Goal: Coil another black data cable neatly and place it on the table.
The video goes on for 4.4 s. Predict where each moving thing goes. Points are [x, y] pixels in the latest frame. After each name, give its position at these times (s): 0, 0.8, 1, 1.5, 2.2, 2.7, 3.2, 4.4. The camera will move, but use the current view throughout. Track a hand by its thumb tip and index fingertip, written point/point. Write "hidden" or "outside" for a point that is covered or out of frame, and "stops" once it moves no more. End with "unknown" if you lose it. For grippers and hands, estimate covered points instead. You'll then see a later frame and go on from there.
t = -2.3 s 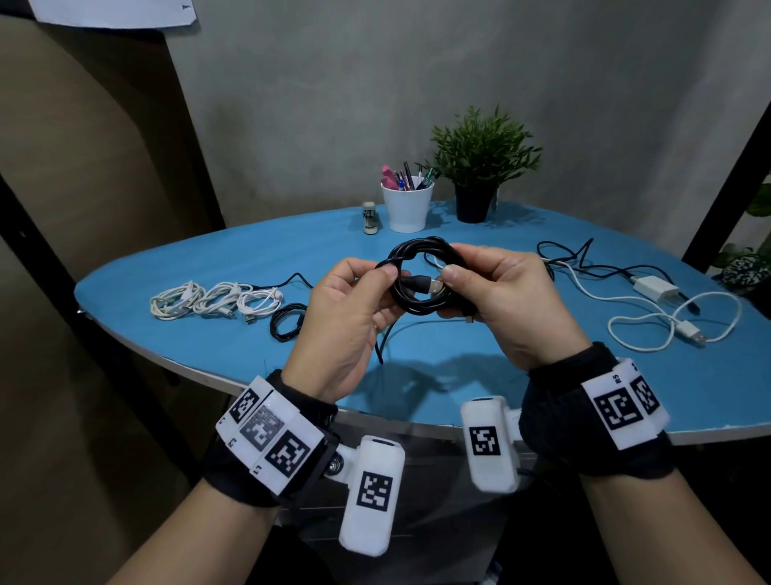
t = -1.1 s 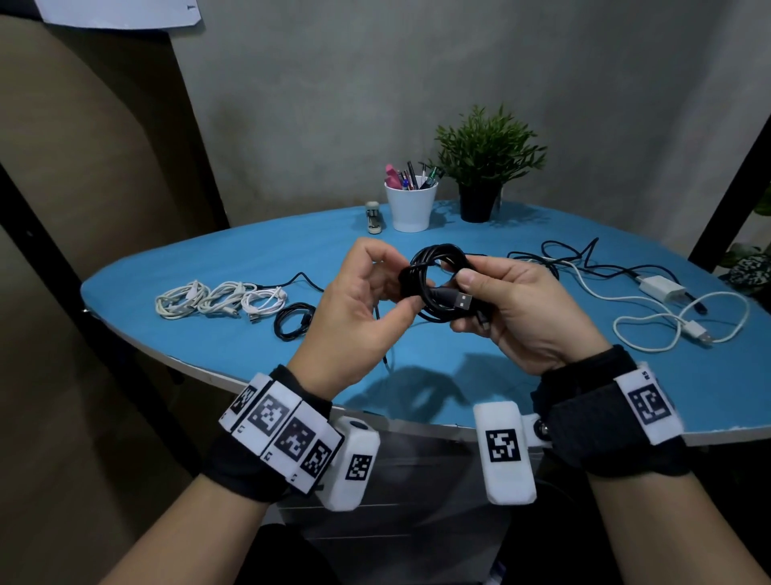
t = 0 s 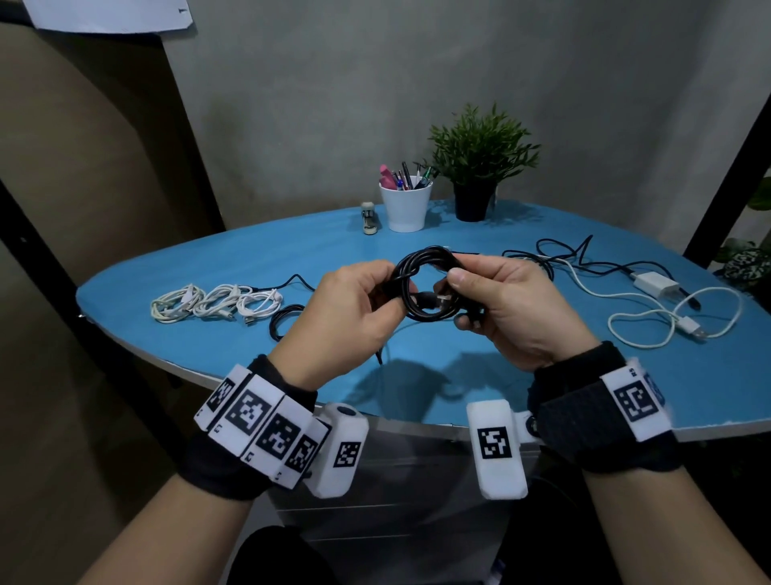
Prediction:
black USB data cable: [429, 283] [422, 286] [421, 285] [426, 272] [414, 265] [406, 275] [429, 270] [407, 288]
left hand: [407, 295]/[410, 300] [411, 299]/[417, 300] [404, 290]/[414, 297] [405, 289]/[420, 289] [398, 266]/[382, 267] [398, 273]/[401, 272] [408, 254]/[422, 295] [388, 251]/[375, 297]
right hand: [446, 273]/[431, 261] [439, 280]/[433, 255] [436, 288]/[430, 253] [434, 285]/[432, 237] [427, 276]/[414, 239] [426, 283]/[412, 266] [445, 263]/[436, 255] [474, 252]/[466, 248]

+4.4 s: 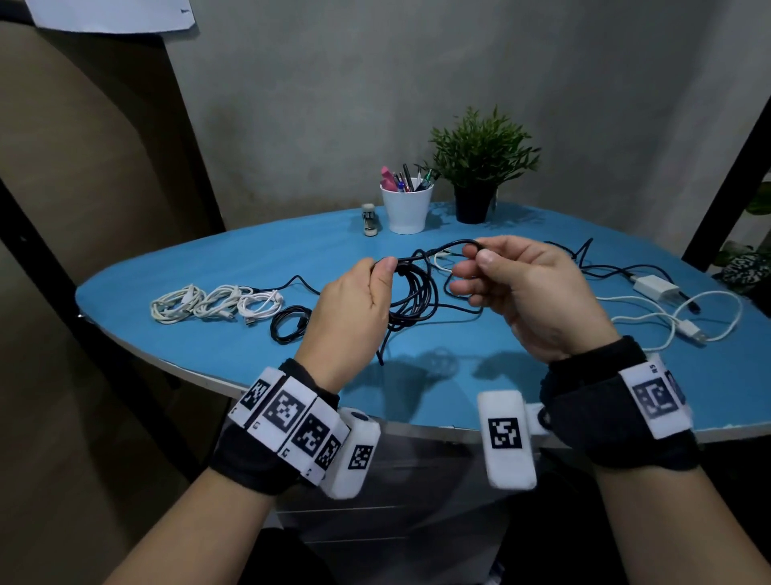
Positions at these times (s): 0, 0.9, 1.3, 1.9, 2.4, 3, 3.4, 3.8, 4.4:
left hand: [391, 253]/[378, 299] [410, 260]/[393, 300] [414, 262]/[396, 295] [419, 293]/[401, 301] [411, 297]/[407, 292] [422, 291]/[419, 297] [424, 289]/[413, 295] [422, 285]/[415, 295] [415, 260]/[412, 294]
right hand: [477, 254]/[469, 251] [424, 289]/[448, 288] [442, 281]/[453, 275] [446, 287]/[454, 281] [440, 290]/[448, 289] [431, 287]/[453, 289] [439, 275]/[460, 278] [443, 275]/[459, 275] [428, 288]/[455, 285]

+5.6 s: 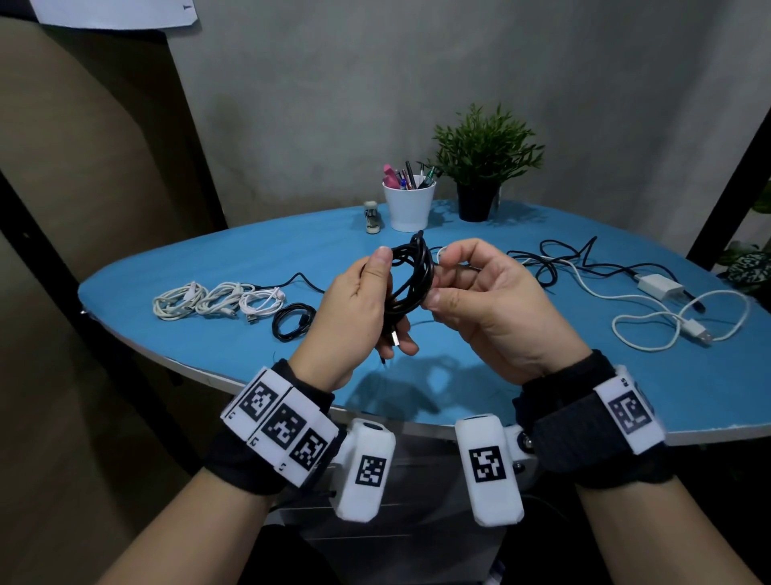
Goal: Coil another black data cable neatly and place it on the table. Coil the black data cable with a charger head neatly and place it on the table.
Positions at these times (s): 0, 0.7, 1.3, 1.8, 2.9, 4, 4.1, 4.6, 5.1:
black USB data cable: [408, 282] [416, 290] [422, 287] [417, 300] [406, 292] [393, 271] [380, 287] [368, 320] [379, 318]
black cable with white charger head: [571, 261] [571, 261] [571, 261] [571, 261] [571, 261] [376, 214] [361, 191] [323, 187] [372, 225]
left hand: [388, 245]/[405, 285] [404, 252]/[395, 291] [400, 242]/[408, 282] [400, 246]/[400, 295] [388, 293]/[406, 320] [308, 170]/[309, 187] [291, 141]/[297, 146] [289, 141]/[284, 125] [355, 172]/[359, 166]
right hand: [427, 302]/[442, 266] [435, 259]/[417, 262] [434, 275]/[422, 263] [425, 294]/[423, 306] [429, 286]/[420, 273] [411, 263]/[405, 257] [395, 276]/[393, 271] [380, 301]/[388, 297] [385, 198]/[364, 200]

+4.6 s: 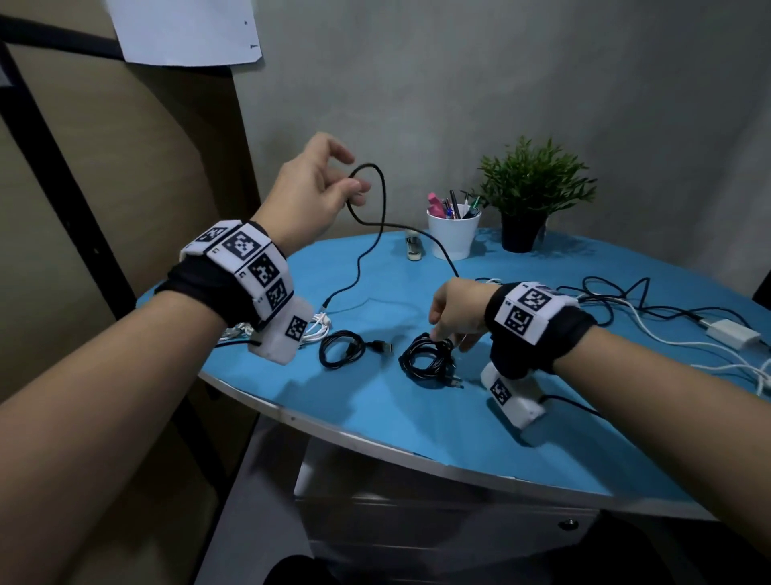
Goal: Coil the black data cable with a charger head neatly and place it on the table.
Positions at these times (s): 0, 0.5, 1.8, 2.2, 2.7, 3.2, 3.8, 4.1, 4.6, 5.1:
black USB data cable: [426, 358] [443, 358] stops
black cable with white charger head: [392, 224] [438, 264] [538, 283] [520, 273] [551, 321] [534, 323] [602, 327] [608, 341] [555, 324] [593, 323]
left hand: [356, 177]/[352, 162] [422, 209]/[427, 204] [481, 289]/[476, 265] [436, 198]/[449, 212] [515, 374]/[523, 365] [475, 261]/[485, 254] [513, 399]/[525, 409] [509, 379]/[512, 388] [461, 264]/[464, 259] [517, 393]/[516, 410]
right hand: [432, 335]/[439, 331] [448, 235]/[427, 237] [545, 233]/[541, 240] [528, 273]/[521, 302] [608, 263]/[582, 254] [549, 313]/[521, 357] [692, 241]/[662, 256] [639, 278]/[605, 290] [544, 325]/[553, 384] [668, 255]/[638, 267]

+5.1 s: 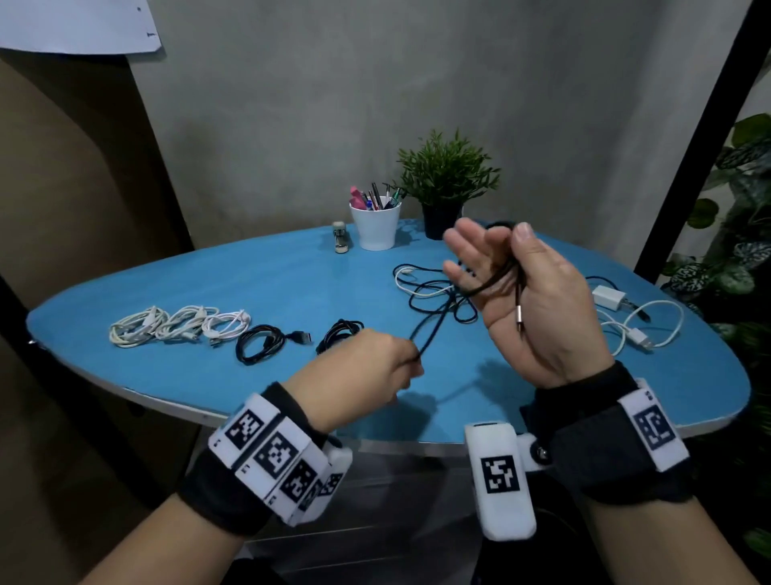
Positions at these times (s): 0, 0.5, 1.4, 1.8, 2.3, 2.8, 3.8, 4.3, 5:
black cable with white charger head: [467, 292] [465, 305] [476, 295] [469, 302] [454, 284] [513, 244] [509, 257] [554, 226] [521, 245]
left hand: [415, 364]/[415, 379] [405, 342]/[398, 354] [425, 377]/[418, 385] [401, 314]/[396, 326] [406, 233]/[405, 236] [429, 330]/[426, 336] [468, 256]/[474, 264] [503, 317]/[501, 325] [493, 220]/[496, 225]
right hand: [515, 227]/[488, 237] [469, 280]/[453, 288] [534, 236]/[515, 249] [477, 273]/[473, 289] [467, 255]/[468, 299] [560, 187]/[531, 195] [538, 216]/[527, 249] [562, 183]/[544, 181] [521, 233]/[528, 266]

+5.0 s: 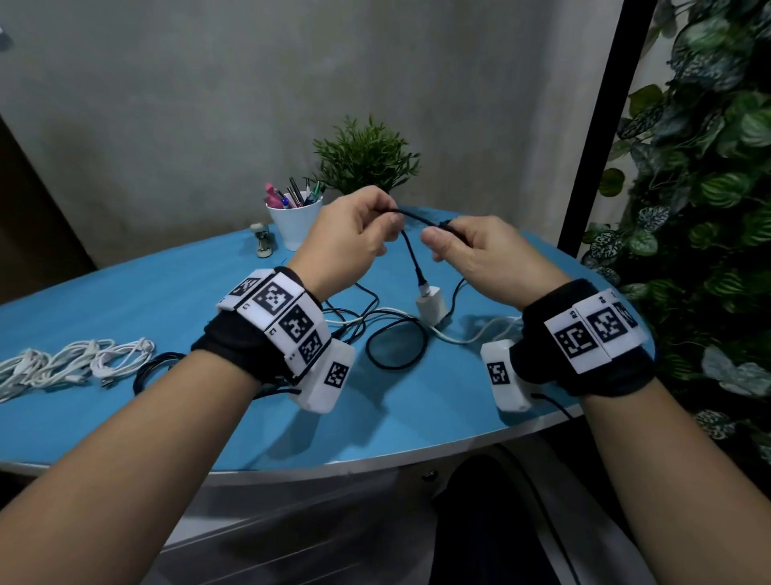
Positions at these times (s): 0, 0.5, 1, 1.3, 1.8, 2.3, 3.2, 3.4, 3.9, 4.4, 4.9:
black cable with white charger head: [426, 238] [415, 200] [329, 258] [307, 286] [299, 303] [298, 314] [306, 310] [307, 309] [279, 309] [286, 324] [281, 322]
left hand: [395, 213]/[399, 218] [383, 238]/[382, 253] [281, 256]/[319, 274] [289, 277]/[295, 287] [257, 268]/[269, 302] [268, 259]/[252, 301] [282, 263]/[286, 314] [277, 258]/[284, 312] [230, 262]/[242, 316] [238, 273]/[236, 324] [253, 260]/[248, 313]
right hand: [423, 225]/[438, 258] [446, 135]/[429, 180] [369, 221]/[347, 240] [349, 260]/[330, 277] [331, 296]/[313, 307] [356, 285]/[344, 282] [324, 309]/[335, 306] [328, 308]/[334, 288] [324, 342]/[292, 329] [359, 292]/[360, 297] [341, 285]/[350, 284]

